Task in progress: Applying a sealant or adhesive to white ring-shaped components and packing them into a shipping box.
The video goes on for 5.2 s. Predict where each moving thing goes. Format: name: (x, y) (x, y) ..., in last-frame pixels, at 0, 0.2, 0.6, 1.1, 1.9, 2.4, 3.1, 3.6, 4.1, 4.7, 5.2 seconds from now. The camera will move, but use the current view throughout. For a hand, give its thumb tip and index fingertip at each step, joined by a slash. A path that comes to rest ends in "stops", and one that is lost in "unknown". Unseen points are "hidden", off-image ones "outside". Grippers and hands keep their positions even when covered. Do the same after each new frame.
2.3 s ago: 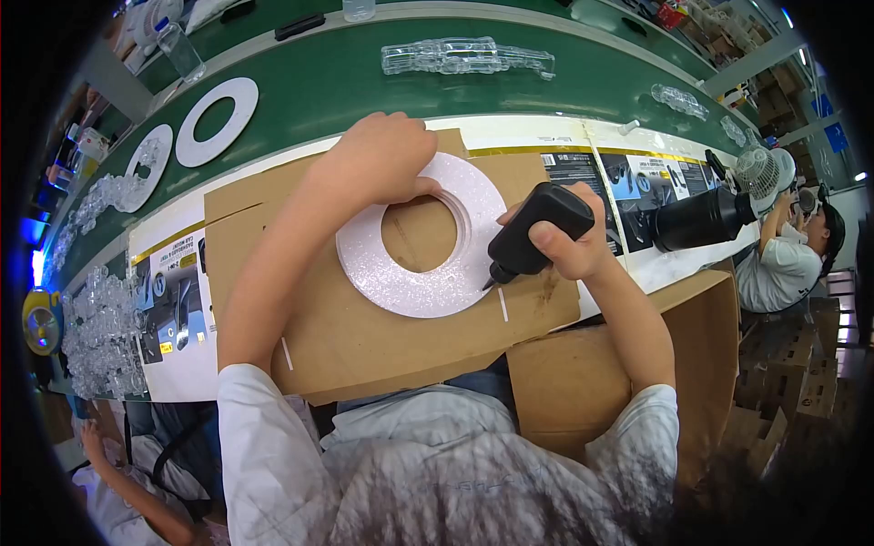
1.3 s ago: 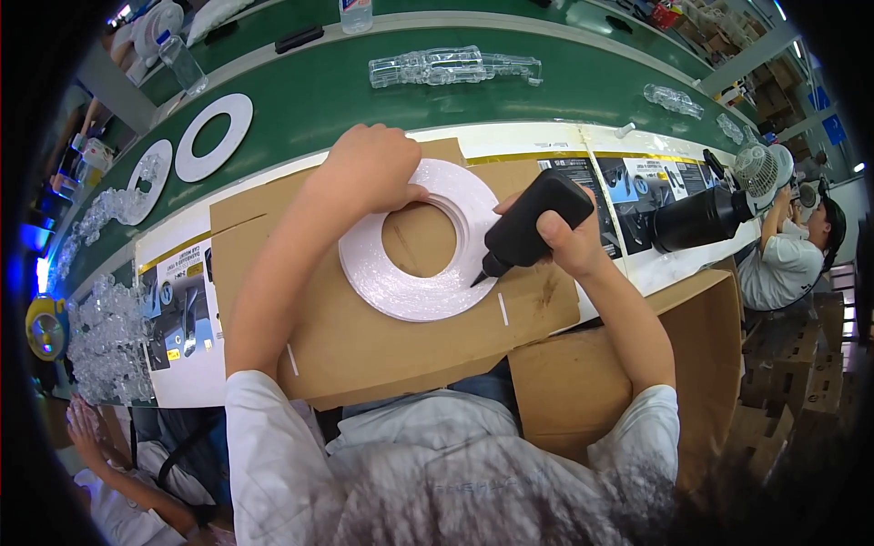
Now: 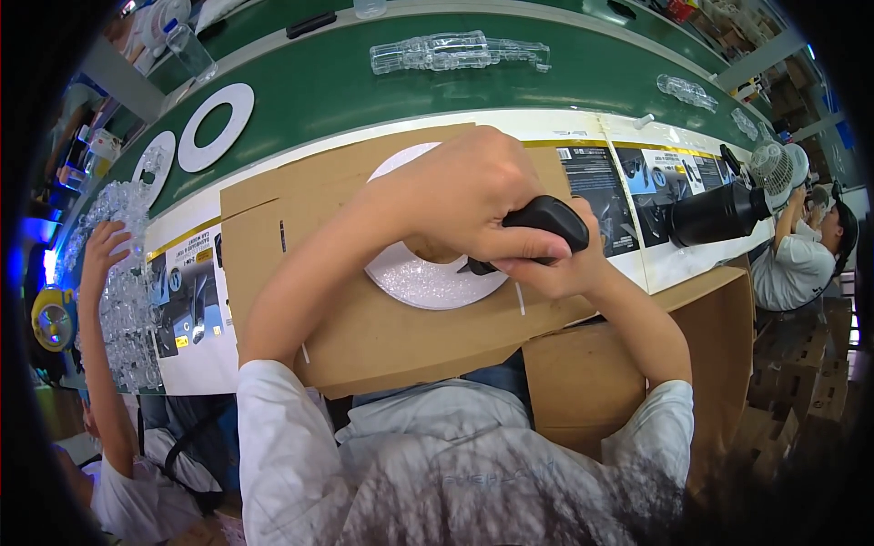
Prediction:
black glue bottle: (538, 229) (538, 230) (538, 231) (540, 232) (533, 254) (535, 256) (522, 269) (515, 271) (515, 269) (524, 264) (524, 260)
left hand: (538, 247)/(495, 216) (538, 248)/(491, 215) (539, 249)/(490, 217) (540, 252)/(490, 220) (536, 270)/(479, 243) (537, 273)/(480, 246) (538, 290)/(468, 252) (531, 298)/(458, 258) (529, 297)/(457, 254) (545, 295)/(486, 248) (538, 283)/(471, 244)
right hand: (502, 262)/(508, 239) (500, 262)/(506, 240) (500, 267)/(509, 248) (502, 263)/(508, 243) (494, 294)/(495, 266) (497, 293)/(500, 271) (476, 309)/(482, 272) (468, 312)/(476, 280) (468, 311)/(477, 279) (485, 284)/(487, 256) (481, 280)/(488, 256)

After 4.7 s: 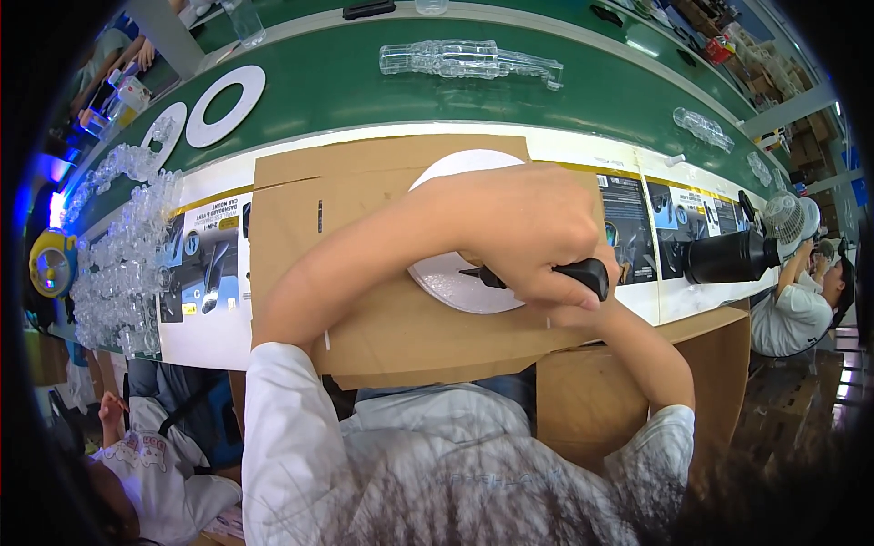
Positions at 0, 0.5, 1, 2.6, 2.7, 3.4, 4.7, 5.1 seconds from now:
black glue bottle: (568, 276) (567, 272) (560, 263) (598, 208) (599, 209) (608, 197) (594, 202) (601, 200)
white glittery ring: (479, 233) (479, 233) (479, 233) (292, 81) (295, 80) (305, 76) stops
white glittery ring: hidden hidden hidden (484, 227) (484, 227) (484, 227) (463, 213) (465, 214)
left hand: (592, 306)/(540, 255) (585, 294)/(525, 249) (566, 271)/(518, 225) (302, 62)/(320, 44) (301, 63)/(319, 45) (464, 72)/(454, 55) (488, 178)/(507, 142) (601, 216)/(602, 182)
right hand: (522, 290)/(529, 263) (519, 286)/(530, 264) (533, 282)/(534, 248) (583, 213)/(576, 191) (583, 214)/(576, 192) (592, 187)/(584, 186) (584, 195)/(580, 193) (580, 202)/(577, 186)

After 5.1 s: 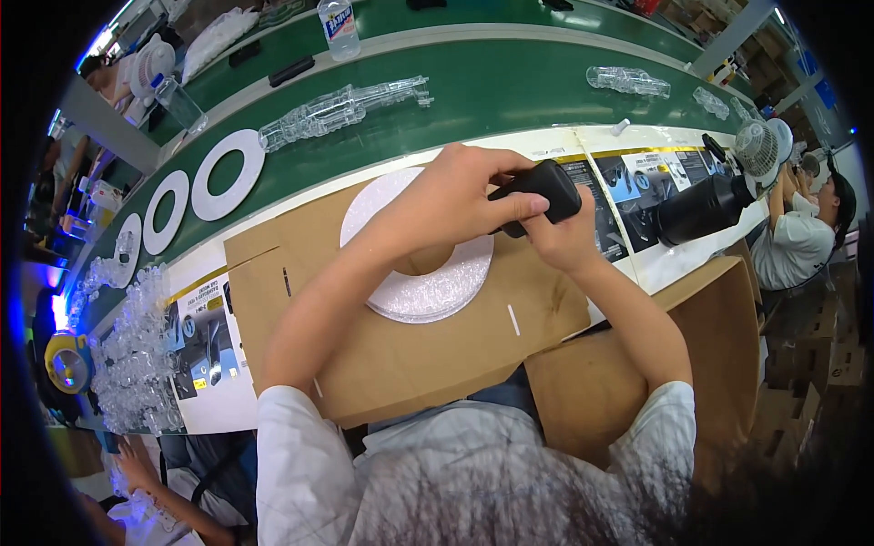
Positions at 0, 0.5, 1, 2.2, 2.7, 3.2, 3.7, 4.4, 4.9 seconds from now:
black glue bottle: (535, 192) (538, 193) (535, 201) (554, 201) (546, 205) (555, 208) (548, 204) (560, 201) (562, 193)
left hand: (536, 210)/(532, 174) (534, 207)/(528, 178) (547, 222)/(543, 191) (570, 228)/(556, 205) (562, 226)/(555, 202) (568, 228)/(568, 195) (561, 229)/(564, 190) (491, 212)/(503, 138) (426, 220)/(424, 183)
right hand: (514, 202)/(510, 187) (513, 206)/(509, 188) (507, 225)/(509, 201) (528, 232)/(529, 203) (525, 235)/(523, 202) (530, 232)/(531, 209) (529, 229)/(532, 210) (535, 215)/(535, 198) (543, 199)/(538, 190)

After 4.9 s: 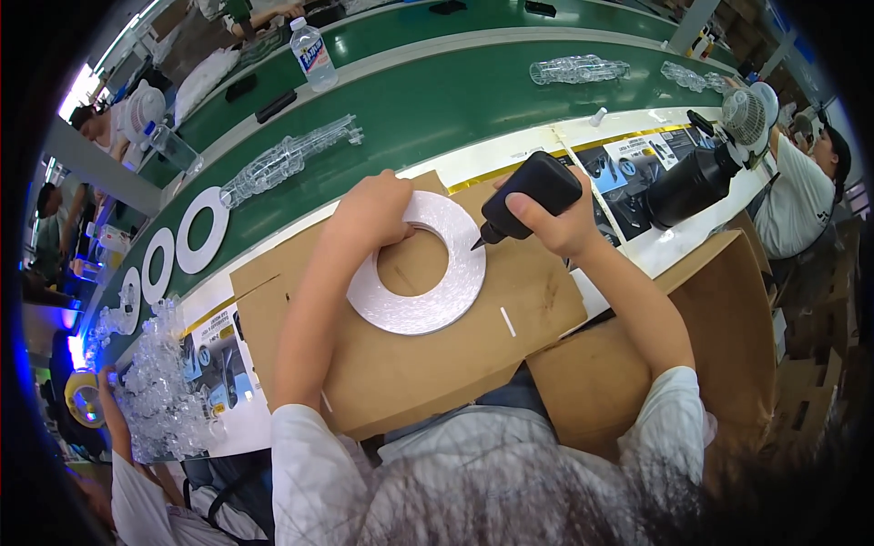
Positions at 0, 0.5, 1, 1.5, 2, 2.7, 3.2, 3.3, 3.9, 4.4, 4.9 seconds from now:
black glue bottle: (530, 197) (522, 202) (525, 195) (522, 196) (526, 205) (523, 208) (521, 223) (526, 224) (541, 201) (541, 209) (538, 208)
white glittery ring: (414, 261) (435, 250) stops
stack of white rings: (414, 263) (435, 253) stops
left hand: (407, 235)/(402, 198) (487, 190)/(487, 167) (528, 211)/(517, 194) (527, 212)/(515, 194) (539, 221)/(526, 200) (533, 229)/(527, 212) (527, 246)/(521, 207) (533, 248)/(525, 204) (558, 224)/(533, 217) (555, 233)/(519, 229) (551, 227)/(525, 221)
right hand: (509, 206)/(506, 196) (505, 211)/(504, 202) (508, 215)/(513, 208) (507, 216)/(513, 209) (505, 233)/(508, 215) (503, 238)/(504, 218) (505, 257)/(492, 222) (509, 258)/(497, 226) (527, 239)/(513, 209) (528, 243)/(518, 220) (526, 243)/(506, 213)

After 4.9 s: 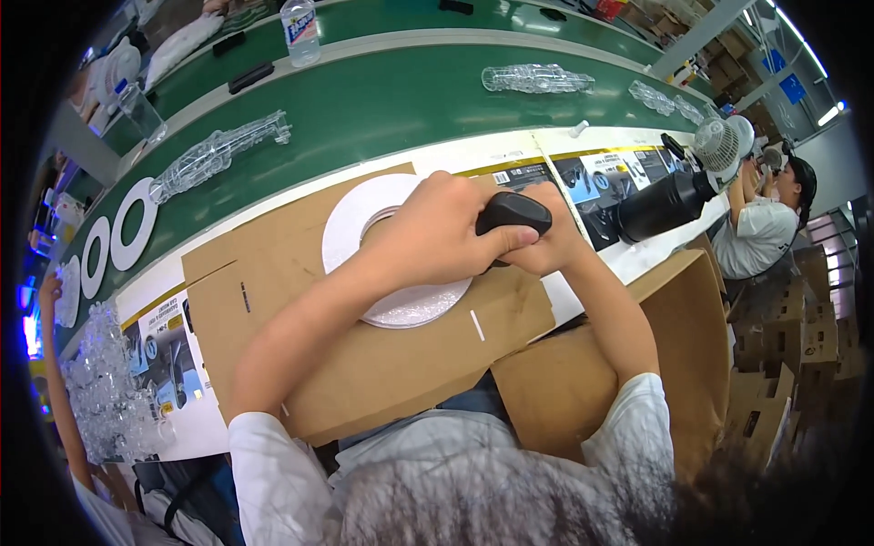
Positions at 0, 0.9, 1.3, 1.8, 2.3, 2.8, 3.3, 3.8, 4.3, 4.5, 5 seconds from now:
black glue bottle: (512, 216) (520, 212) (520, 212) (536, 215) (525, 207) (504, 213) (504, 207) (502, 207) (504, 207) (505, 205) (511, 212)
left hand: (527, 238)/(496, 228) (526, 236)/(525, 208) (535, 236)/(530, 212) (459, 226)/(490, 158) (382, 207)/(395, 189) (493, 209)/(495, 176) (519, 226)/(504, 213) (515, 228)/(504, 211) (512, 226)/(500, 211) (522, 223)/(503, 213) (517, 231)/(505, 211)
right hand: (494, 253)/(477, 219) (500, 242)/(489, 209) (501, 243)/(491, 212) (517, 231)/(507, 212) (508, 216)/(500, 200) (485, 222)/(481, 209) (484, 230)/(486, 219) (481, 233)/(477, 216) (479, 235)/(472, 206) (480, 236)/(473, 208) (490, 242)/(485, 218)

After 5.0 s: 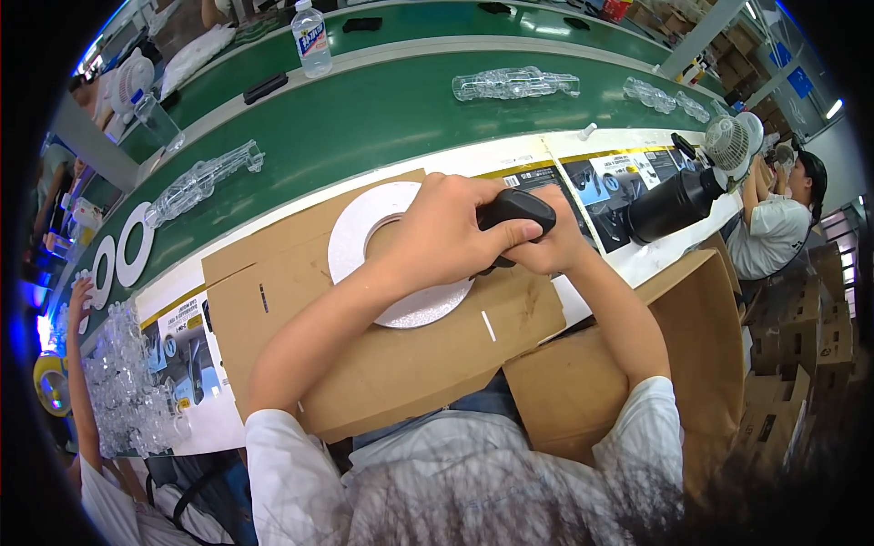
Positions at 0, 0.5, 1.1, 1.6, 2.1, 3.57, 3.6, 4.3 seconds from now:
black glue bottle: (515, 216) (516, 213) (516, 210) (518, 214) (505, 232) (508, 238) (508, 238) (518, 231)
left hand: (520, 235)/(509, 215) (521, 231)/(510, 216) (523, 226)/(511, 213) (529, 224)/(516, 211) (517, 247)/(482, 245) (503, 260)/(513, 228) (503, 259)/(513, 228) (511, 232)/(510, 191)
right hand: (495, 246)/(490, 222) (497, 245)/(497, 224) (501, 241)/(499, 219) (495, 247)/(495, 226) (488, 269)/(489, 247) (480, 274)/(478, 251) (480, 273)/(479, 251) (494, 253)/(488, 225)

